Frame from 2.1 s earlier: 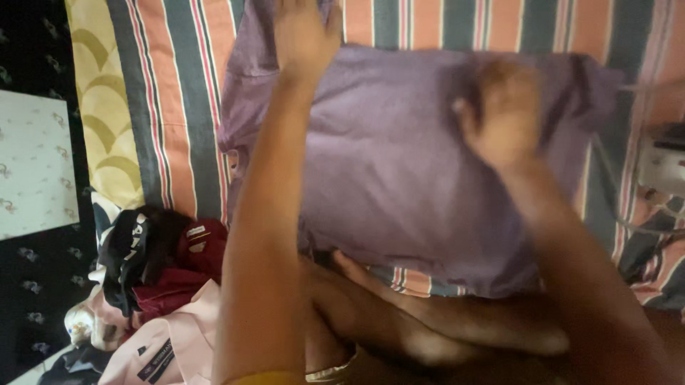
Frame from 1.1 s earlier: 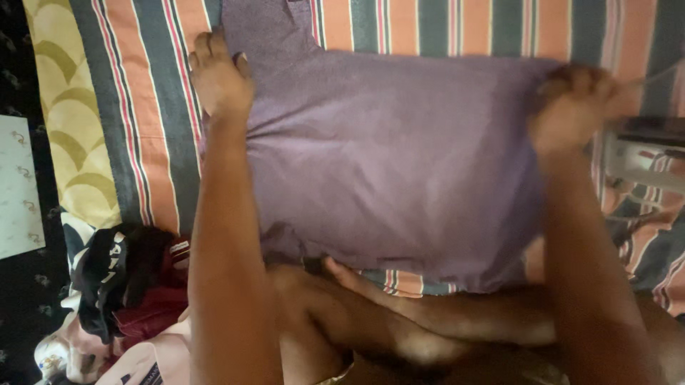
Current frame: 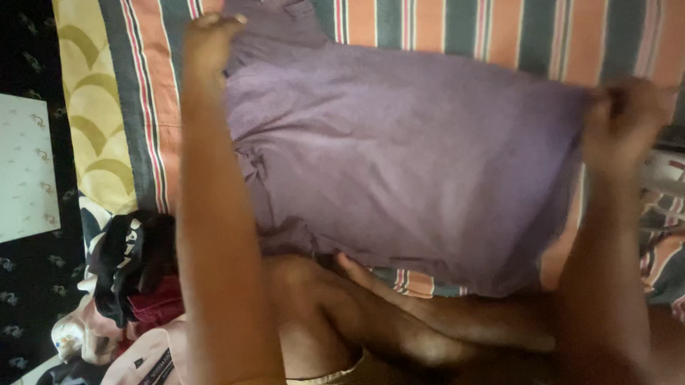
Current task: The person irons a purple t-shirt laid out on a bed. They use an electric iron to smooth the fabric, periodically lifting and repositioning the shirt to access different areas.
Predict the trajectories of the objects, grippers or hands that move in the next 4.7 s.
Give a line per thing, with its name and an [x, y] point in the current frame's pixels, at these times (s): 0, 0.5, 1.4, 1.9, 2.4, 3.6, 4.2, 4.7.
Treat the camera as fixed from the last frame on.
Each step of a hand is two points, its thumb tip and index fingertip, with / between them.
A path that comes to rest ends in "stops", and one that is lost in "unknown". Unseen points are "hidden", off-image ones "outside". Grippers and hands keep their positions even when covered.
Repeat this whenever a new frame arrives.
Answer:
purple t-shirt: [400, 163] [366, 213] [398, 152] [400, 145] [407, 143] [416, 166] [399, 159] [406, 159]
left hand: [237, 22]/[230, 19] [90, 122]/[103, 100] outside [242, 135]/[197, 115] [286, 202]/[254, 187] [350, 167]/[332, 112] [268, 7]/outside outside
right hand: [607, 104]/[603, 101] [562, 239]/[561, 230] [585, 77]/[600, 57] [509, 167]/[547, 133] [511, 237]/[546, 219] [499, 171]/[533, 133] [587, 88]/[590, 77] [574, 79]/[616, 48]

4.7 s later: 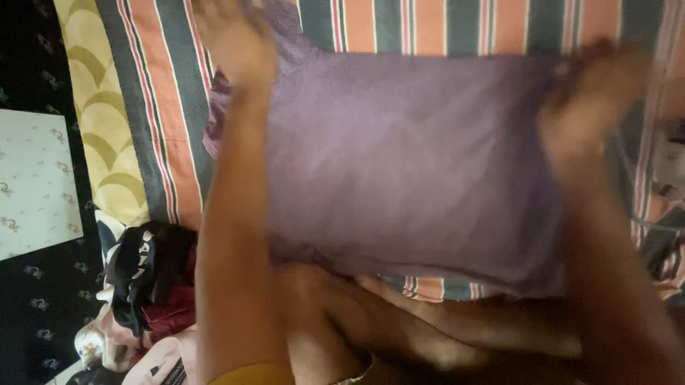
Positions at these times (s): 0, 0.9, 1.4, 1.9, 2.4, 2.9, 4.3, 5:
purple t-shirt: [398, 166] [400, 146] stops
electric iron: [670, 163] [670, 163] [670, 163] outside [613, 214] [527, 208] [486, 140] [590, 114]
left hand: [261, 13]/outside [290, 110]/[256, 70] [309, 202]/[284, 165] [390, 236]/[372, 197] [354, 222]/[327, 192] [350, 192]/[322, 161] [361, 179]/[333, 150] [357, 171]/[329, 150]
right hand: [560, 78]/[600, 46] [531, 132]/[587, 91] [607, 207]/[623, 198] outside [603, 243]/[616, 231] [501, 215]/[527, 182] [470, 132]/[515, 123] [585, 90]/[640, 81]

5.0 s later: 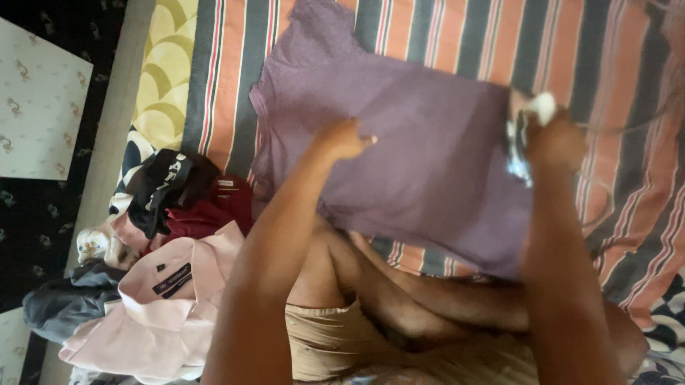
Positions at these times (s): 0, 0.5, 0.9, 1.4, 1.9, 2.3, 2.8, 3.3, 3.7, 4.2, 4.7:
electric iron: [531, 135] [515, 180] [443, 165] [390, 124] [402, 86] [414, 118] [456, 180] [424, 170] [360, 144] [360, 110] [414, 95]
left hand: [374, 141]/[353, 128] [356, 115]/[333, 104] [323, 83]/[304, 81] stops
right hand: [528, 113]/[558, 117] [502, 171]/[525, 159] [435, 169]/[445, 157] [379, 125]/[404, 107] [392, 79]/[418, 73] [405, 119]/[423, 102] [452, 182]/[455, 169] [419, 175]/[435, 160] [356, 147]/[368, 129] [351, 109]/[374, 93] [402, 83]/[430, 77]

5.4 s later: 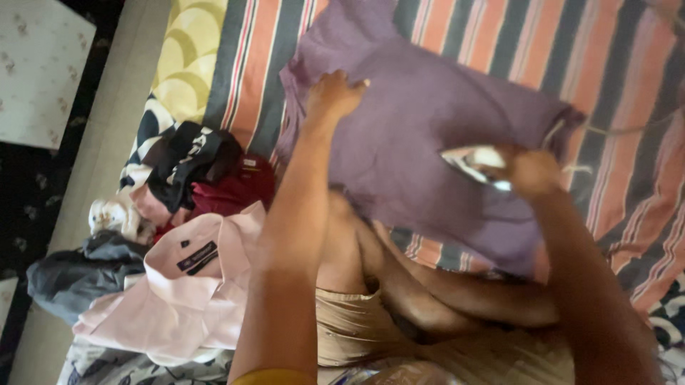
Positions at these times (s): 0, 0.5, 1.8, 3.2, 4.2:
purple t-shirt: [415, 144] [415, 144] [415, 144] [423, 142] [427, 156]
electric iron: [484, 168] [527, 196] [459, 147] [375, 22] [416, 107]
left hand: [367, 82]/[343, 77] [371, 94]/[346, 83] [342, 80]/[321, 75] [294, 79]/[286, 87] [298, 81]/[276, 66]
right hand: [477, 172]/[498, 156] [522, 188]/[552, 186] [451, 146]/[476, 134] [371, 15]/[398, 5] [409, 103]/[431, 91]

